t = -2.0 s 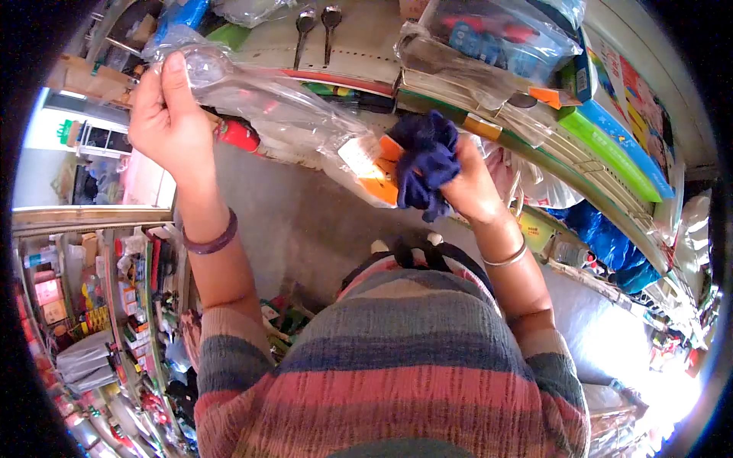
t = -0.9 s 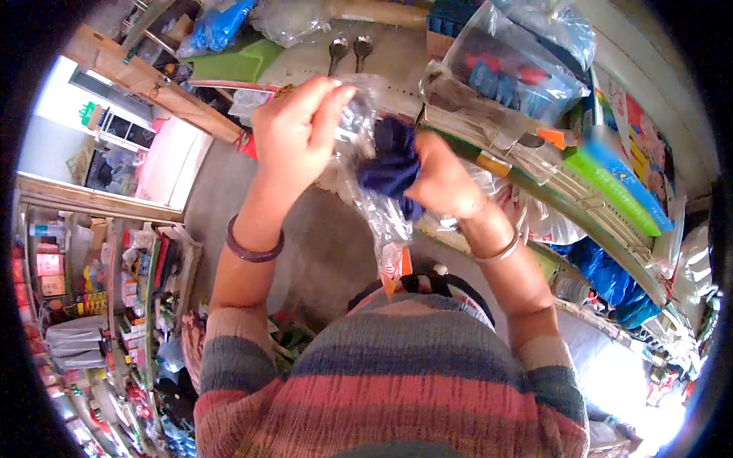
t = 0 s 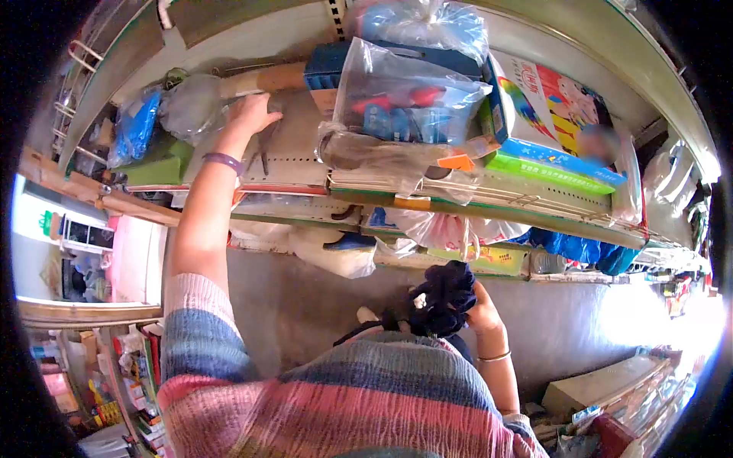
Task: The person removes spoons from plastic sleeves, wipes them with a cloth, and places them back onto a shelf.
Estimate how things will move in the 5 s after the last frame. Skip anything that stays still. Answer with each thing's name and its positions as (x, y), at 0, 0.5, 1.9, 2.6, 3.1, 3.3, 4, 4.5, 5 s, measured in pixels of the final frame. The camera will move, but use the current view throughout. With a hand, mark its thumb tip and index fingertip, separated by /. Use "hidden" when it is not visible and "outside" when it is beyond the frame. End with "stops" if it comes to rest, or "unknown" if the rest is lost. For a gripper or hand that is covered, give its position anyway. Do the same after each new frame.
metal spoon in clear plastic sleeve with orange label: (396, 155) (426, 149) (355, 235) (344, 253) (341, 263) (339, 257) (298, 259) (306, 260) (281, 259)
dark blue cloth: (444, 298) (442, 294) (386, 220) (399, 236) (359, 267) (376, 234) (439, 230) (389, 302) (366, 298)
left hand: (274, 114)/(266, 97) (419, 154)/(430, 139) (332, 299)/(336, 308) (328, 316)/(337, 318) (335, 319)/(339, 320) (326, 316)/(332, 314) (294, 301)/(302, 301) (296, 299)/(307, 301) (258, 308)/(273, 313)
right hand: (449, 307)/(451, 272) (456, 289)/(451, 268) (377, 199)/(378, 191) (428, 190)/(409, 186) (341, 251)/(341, 236) (365, 213)/(362, 209) (415, 240)/(415, 204) (372, 312)/(364, 262) (374, 289)/(370, 263)

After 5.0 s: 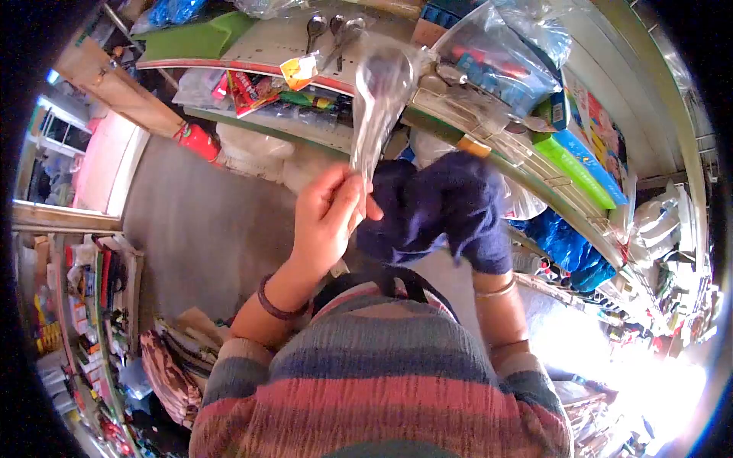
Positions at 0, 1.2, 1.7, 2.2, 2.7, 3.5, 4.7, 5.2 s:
metal spoon in clear plastic sleeve with orange label: (369, 143) (569, 273) (575, 280) (565, 290) (564, 288) (567, 303) (577, 264) (573, 272)
dark blue cloth: (441, 212) (564, 298) (585, 302) (575, 306) (567, 304) (586, 315) (566, 295) (572, 295)
left hand: (356, 177)/(368, 189) (554, 297)/(545, 301) (563, 304)/(553, 307) (553, 305)/(542, 309) (550, 305)/(539, 308) (545, 313)/(541, 314) (563, 279)/(557, 278) (555, 289)/(554, 288)
right hand: (453, 204)/(458, 177) (547, 291)/(567, 279) (587, 279)/(595, 273) (586, 280)/(589, 279) (556, 284)/(579, 269) (589, 295)/(591, 288) (562, 276)/(568, 262) (581, 269)/(585, 259)

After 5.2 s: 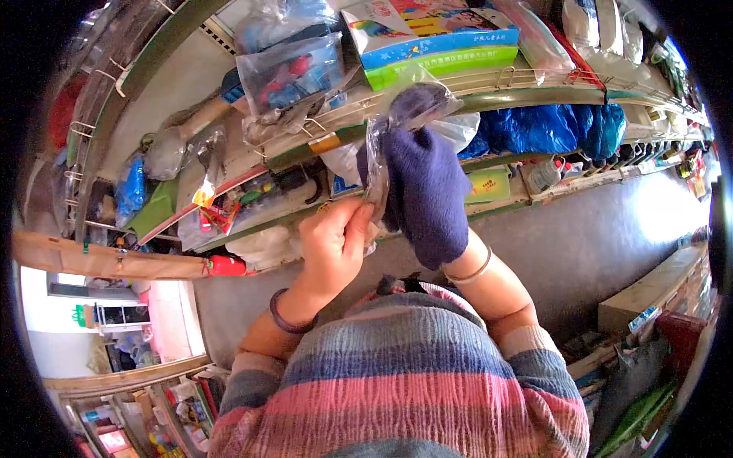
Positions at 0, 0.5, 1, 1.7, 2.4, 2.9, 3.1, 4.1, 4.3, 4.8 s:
metal spoon in clear plastic sleeve with orange label: (377, 172) (375, 169) (365, 142) (323, 172) (267, 157) (303, 173) (296, 173) (288, 156) (280, 158) (282, 164)
dark blue cloth: (421, 189) (436, 170) (400, 203) (408, 221) (416, 222) (370, 224) (386, 223) (434, 199) (448, 192) (442, 220)
left hand: (366, 206)/(365, 206) (354, 210)/(355, 211) (361, 193)/(359, 192) (290, 123)/(290, 116) (198, 127)/(208, 135) (227, 178)/(232, 171) (211, 172)/(216, 169) (202, 145)/(213, 151) (194, 145)/(207, 149) (212, 141)/(215, 141)
right hand: (394, 158)/(388, 145) (409, 135)/(410, 109) (356, 192)/(351, 165) (366, 221)/(359, 205) (377, 234)/(367, 212) (333, 218)/(328, 190) (355, 204)/(363, 185) (414, 178)/(422, 175) (413, 185)/(413, 174) (422, 204)/(427, 178)

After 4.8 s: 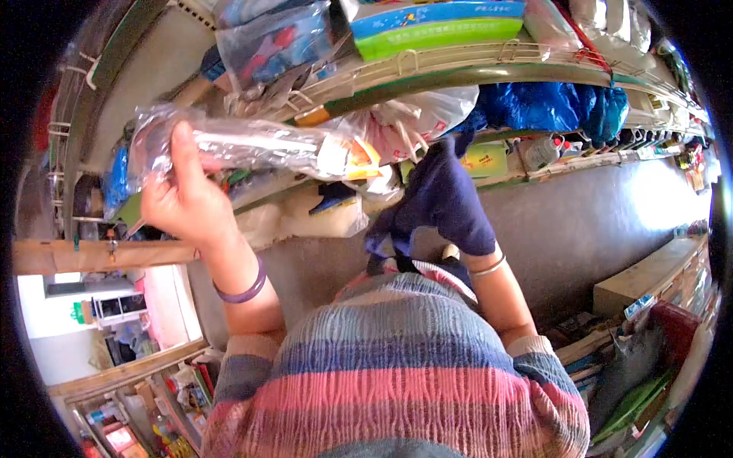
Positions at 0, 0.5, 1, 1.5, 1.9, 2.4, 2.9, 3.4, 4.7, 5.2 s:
metal spoon in clear plastic sleeve with orange label: (258, 144) (239, 149) (232, 157) (238, 156) (267, 156) (269, 153) (272, 157) (289, 146) (309, 131) (301, 123)
dark blue cloth: (441, 200) (414, 193) (442, 170) (425, 192) (424, 189) (434, 203) (437, 185) (412, 209) (387, 190) (412, 183)
left hand: (176, 126)/(182, 125) (158, 134)/(162, 133) (156, 146)/(160, 144) (166, 144)/(164, 140) (202, 127)/(198, 116) (185, 127)/(183, 123) (209, 108)/(211, 113) (227, 96)/(230, 98) (226, 143)/(229, 139) (209, 142)/(211, 143)
right hand: (419, 183)/(424, 154) (409, 174)/(401, 143) (426, 165)/(415, 135) (406, 185)/(405, 153) (389, 188)/(367, 149) (391, 194)/(390, 174) (393, 192)/(382, 151) (367, 205)/(362, 188) (347, 168)/(353, 157) (384, 149)/(394, 146)

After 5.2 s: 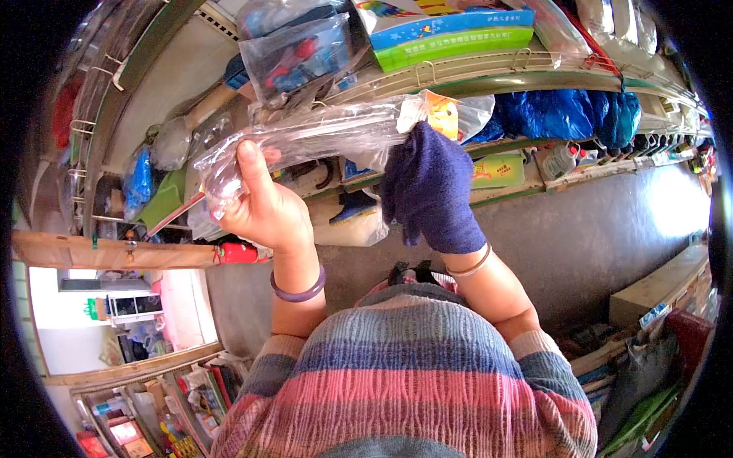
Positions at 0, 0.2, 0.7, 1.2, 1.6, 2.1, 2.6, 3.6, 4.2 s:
metal spoon in clear plastic sleeve with orange label: (326, 131) (322, 132) (352, 195) (347, 174) (361, 195) (370, 154) (362, 158) (368, 161) (366, 180)
dark blue cloth: (431, 189) (450, 183) (420, 172) (422, 205) (414, 182) (424, 159) (420, 154) (448, 154) (467, 144)
left hand: (241, 145)/(242, 146) (244, 146)/(240, 145) (324, 122)/(321, 118) (315, 123)/(315, 125) (340, 125)/(327, 146) (390, 172)/(360, 167) (372, 191)/(372, 172) (363, 191)/(357, 204) (347, 214)/(337, 221)
right hand: (403, 157)/(413, 153) (423, 142)/(434, 138) (376, 156)/(367, 138) (383, 205)/(366, 188) (374, 181)/(353, 162) (384, 149)/(372, 118) (381, 146)/(367, 126) (408, 144)/(408, 114) (427, 125)/(430, 97)

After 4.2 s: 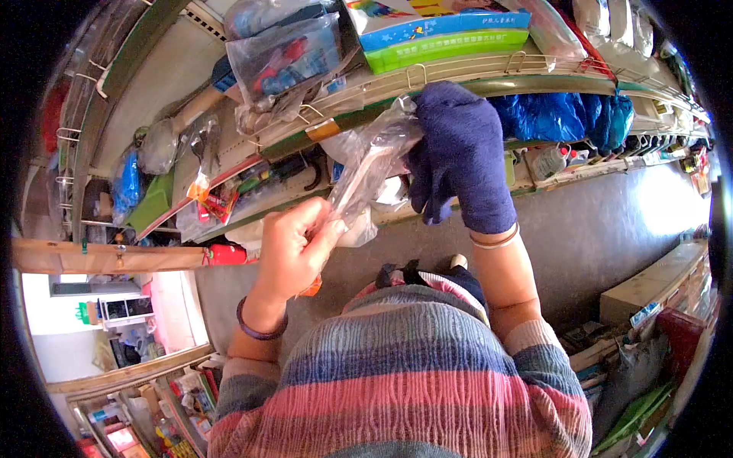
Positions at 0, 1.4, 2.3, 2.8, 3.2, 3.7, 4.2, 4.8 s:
metal spoon in clear plastic sleeve with orange label: (356, 192) (341, 187) (355, 185) (383, 148) (370, 162) (333, 154) (252, 167) (278, 160)
dark blue cloth: (460, 155) (435, 175) (407, 198) (439, 167) (421, 176) (445, 167) (421, 201) (434, 205)
left hand: (336, 226)/(326, 234) (331, 220)/(327, 228) (356, 210)/(351, 218) (349, 235)/(340, 218) (355, 176)/(352, 167) (339, 155)/(339, 152) (277, 154)/(270, 149) (279, 156)/(276, 147)
right hand: (419, 134)/(423, 105) (403, 188)/(398, 152) (374, 186)/(362, 163) (401, 152)/(407, 122) (381, 161)/(372, 137) (401, 155)/(397, 126) (378, 200)/(378, 141) (385, 182)/(374, 168)

